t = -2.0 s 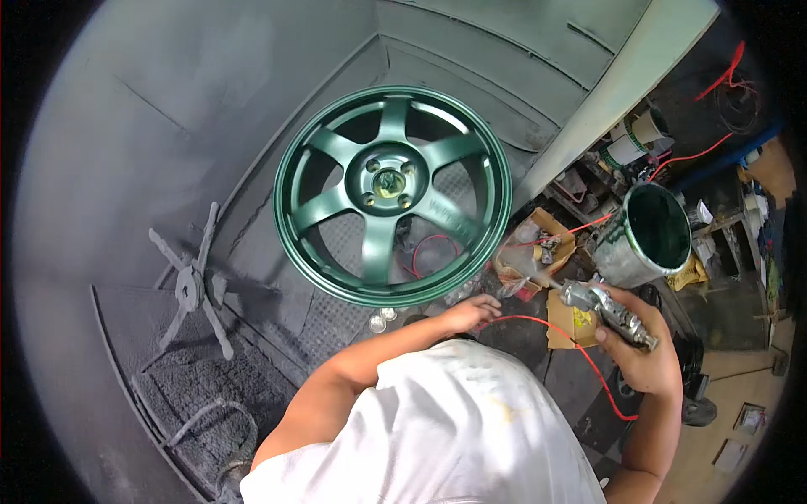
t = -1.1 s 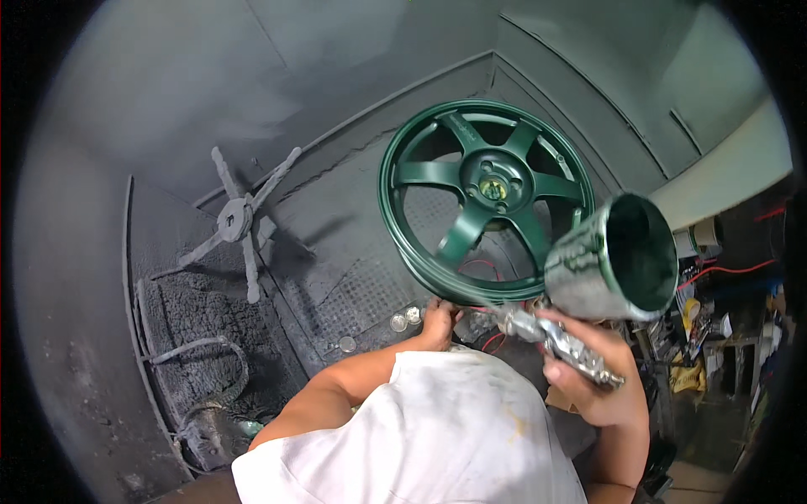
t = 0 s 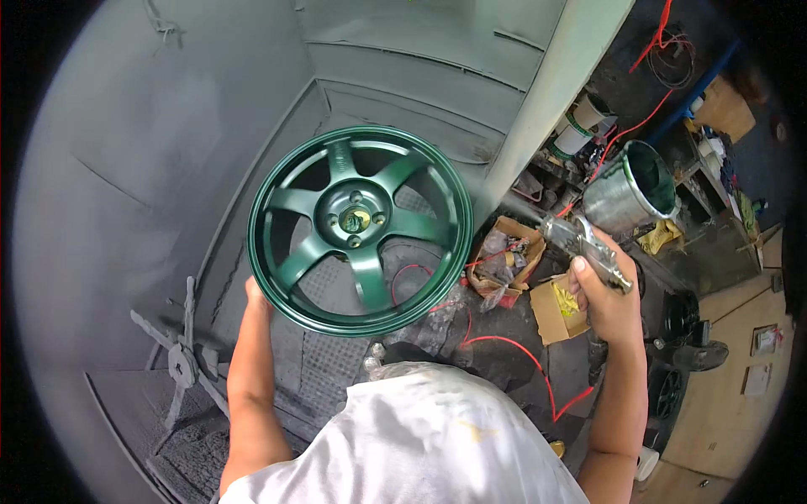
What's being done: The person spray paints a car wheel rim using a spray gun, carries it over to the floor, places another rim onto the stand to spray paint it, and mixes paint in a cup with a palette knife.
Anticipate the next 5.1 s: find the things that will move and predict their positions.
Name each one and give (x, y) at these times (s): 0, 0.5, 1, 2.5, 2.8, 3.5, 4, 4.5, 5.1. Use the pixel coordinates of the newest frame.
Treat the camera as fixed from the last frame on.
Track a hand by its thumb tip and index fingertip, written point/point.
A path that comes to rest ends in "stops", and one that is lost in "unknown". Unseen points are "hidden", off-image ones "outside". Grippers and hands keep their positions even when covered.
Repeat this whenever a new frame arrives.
green six-spoke wheel rim: (359, 228) (354, 240) (330, 241) (360, 228) (363, 229) (365, 230) (368, 229) (363, 232) (365, 224)
metal spray gun with paint cup: (605, 223) (602, 256) (602, 295) (594, 283) (522, 267) (414, 279) (445, 293) (569, 250) (593, 265)
left hand: (268, 264)/(278, 264) (370, 343)/(394, 345) (285, 311)/(302, 308) (327, 334)/(352, 330) (308, 323)/(315, 321) (338, 335)/(335, 325) (358, 342)/(356, 331) (323, 324)/(330, 320) (405, 338)/(407, 332)
right hand: (578, 259)/(576, 229) (578, 295)/(574, 259) (589, 333)/(579, 311) (585, 335)/(576, 282) (512, 338)/(494, 278) (426, 360)/(397, 314) (460, 377)/(430, 329) (556, 316)/(543, 266) (588, 332)/(572, 288)

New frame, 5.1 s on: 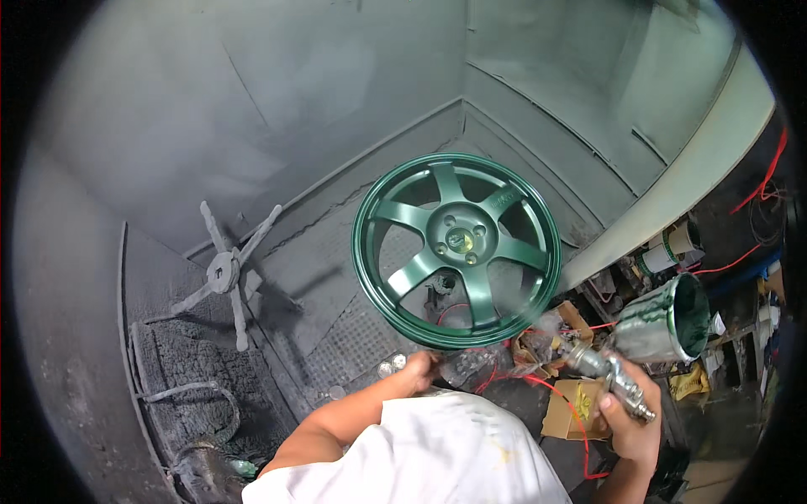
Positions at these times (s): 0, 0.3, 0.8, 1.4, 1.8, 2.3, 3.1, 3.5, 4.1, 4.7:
green six-spoke wheel rim: (458, 247) (456, 246) (448, 246) (469, 256) (474, 249) (479, 246) (466, 234) (471, 228) (492, 237) (490, 257)
metal spray gun with paint cup: (630, 353) (645, 345) (646, 356) (653, 364) (563, 369) (577, 368) (632, 331) (571, 347) (539, 405) (562, 422)
left hand: (437, 357)/(441, 354) (377, 309)/(384, 304) (475, 376)/(485, 372) (418, 353)/(425, 348) (408, 348)/(414, 344) (407, 342)/(415, 338) (395, 322)/(398, 313) (409, 328)/(411, 319) (429, 367)/(435, 370) (388, 311)/(409, 320)
right hand: (604, 402)/(606, 366) (614, 383)/(620, 350) (610, 397)/(618, 360) (610, 399)/(625, 361) (547, 428)/(539, 387) (555, 418)/(554, 380) (599, 352)/(613, 325) (540, 376)/(549, 346) (510, 411)/(526, 398) (536, 435)/(542, 420)

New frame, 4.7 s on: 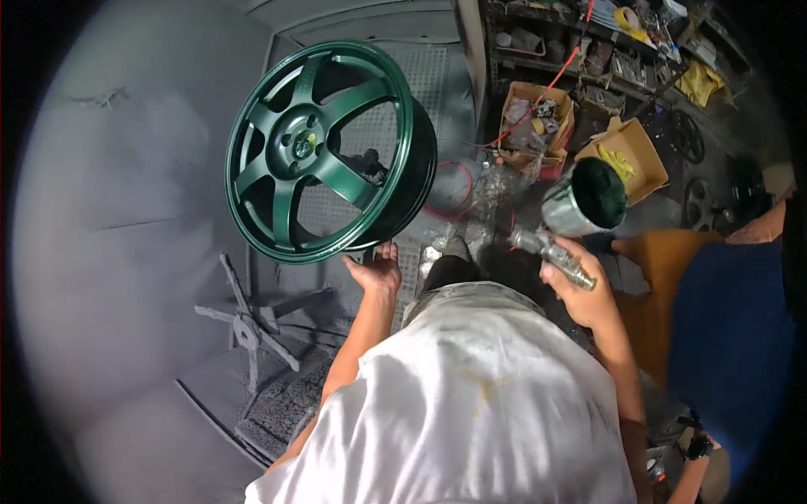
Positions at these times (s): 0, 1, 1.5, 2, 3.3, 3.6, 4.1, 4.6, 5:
green six-spoke wheel rim: (323, 152) (319, 163) (319, 165) (308, 164) stops
metal spray gun with paint cup: (567, 232) (569, 255) (580, 252) (538, 294) (390, 156) (298, 241) (494, 167) (422, 1) (373, 109)
left hand: (342, 256)/(372, 241) (324, 261)/(353, 251) (295, 257)/(312, 245) (357, 264)/(374, 252) (380, 305)/(380, 302) (374, 276)/(374, 273) (388, 297)/(390, 294) (405, 298)/(405, 293) (459, 357)/(456, 356)
right hand: (543, 271)/(543, 244) (543, 294)/(542, 264) (553, 291)/(556, 260) (517, 350)/(512, 307) (373, 254)/(402, 174) (303, 310)/(290, 260) (453, 251)/(481, 178) (408, 78)/(414, 33) (399, 187)/(362, 142)

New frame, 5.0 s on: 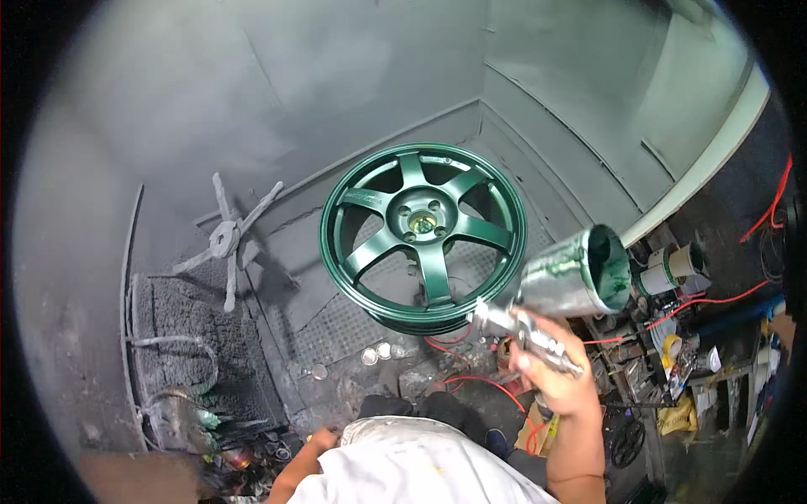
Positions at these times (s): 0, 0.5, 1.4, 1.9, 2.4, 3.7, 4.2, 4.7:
metal spray gun with paint cup: (546, 309) (576, 327) (586, 328) (336, 385) (206, 425) (157, 409) (157, 409) hidden
left hand: (342, 432)/(338, 428) (345, 449)/(344, 444) (339, 500)/(338, 495) (336, 497)/(337, 494) outside (314, 455)/(316, 445) (350, 403)/(351, 397) (318, 192)/(332, 205)
right hand: (520, 357)/(521, 312) (543, 339)/(561, 316) (545, 340)/(559, 311) (334, 411)/(338, 371) (226, 453)/(219, 433) (367, 442)/(383, 433) (442, 378)/(454, 372) (499, 343)/(491, 342)

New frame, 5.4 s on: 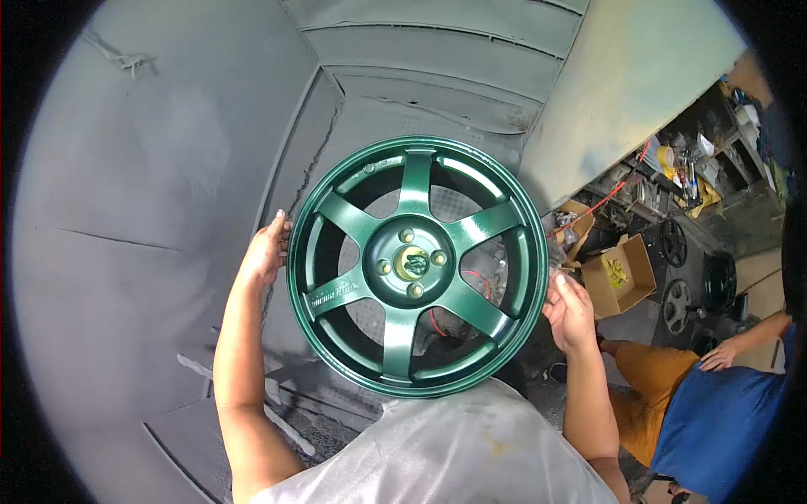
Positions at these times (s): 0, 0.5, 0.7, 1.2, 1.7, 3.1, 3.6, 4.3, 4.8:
green six-spoke wheel rim: (415, 265) (410, 261) (421, 277) (438, 291) (475, 285) (609, 388) outside outside outside
left hand: (281, 212)/(296, 229) (268, 179)/(294, 205) (274, 176)/(295, 206) (315, 127)/(333, 169) (434, 98)/(436, 140) (666, 320)/(653, 326) (622, 488)/(614, 481) outside outside
right hand: (561, 275)/(544, 268) (545, 272)/(521, 275) (560, 301)/(531, 305) (565, 433)/(535, 415) (460, 486)/(452, 456) (604, 466)/(595, 453) outside outside outside

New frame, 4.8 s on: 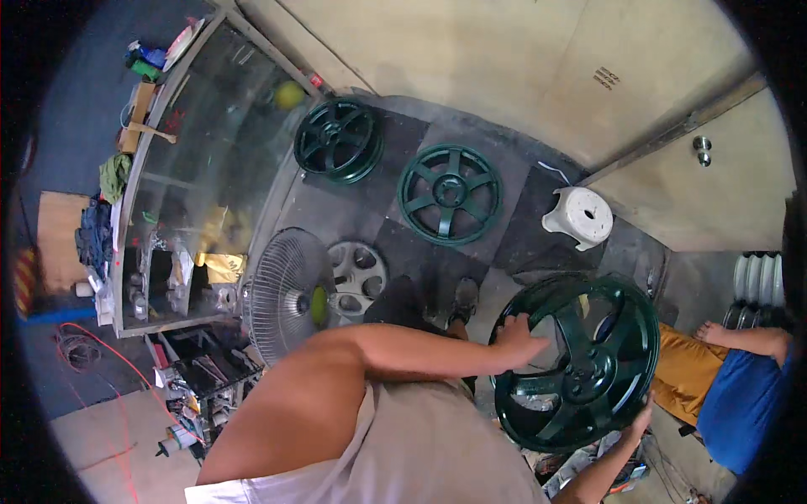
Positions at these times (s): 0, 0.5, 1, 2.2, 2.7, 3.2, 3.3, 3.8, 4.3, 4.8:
green six-spoke wheel rim: (576, 365) (584, 320) (581, 324) (424, 196) (360, 160) (342, 160) (339, 162) (328, 180) (330, 230) (348, 240)
left hand: (546, 344)/(525, 320) (536, 306)/(514, 293) (541, 294)/(518, 285) (344, 195)/(352, 211) (292, 199)/(312, 208) (287, 209)/(301, 210) (287, 210)/(299, 209) (279, 222)/(292, 222) (282, 276)/(293, 277) (297, 274)/(307, 277)
right hand: (653, 394)/(635, 389) (673, 322)/(652, 328) (666, 343)/(652, 340) (534, 127)/(531, 149) (417, 65)/(424, 85) (378, 68)/(387, 86) (376, 70)/(386, 89) (368, 99)/(383, 110) (359, 173)/(372, 179) (380, 191)/(392, 204)

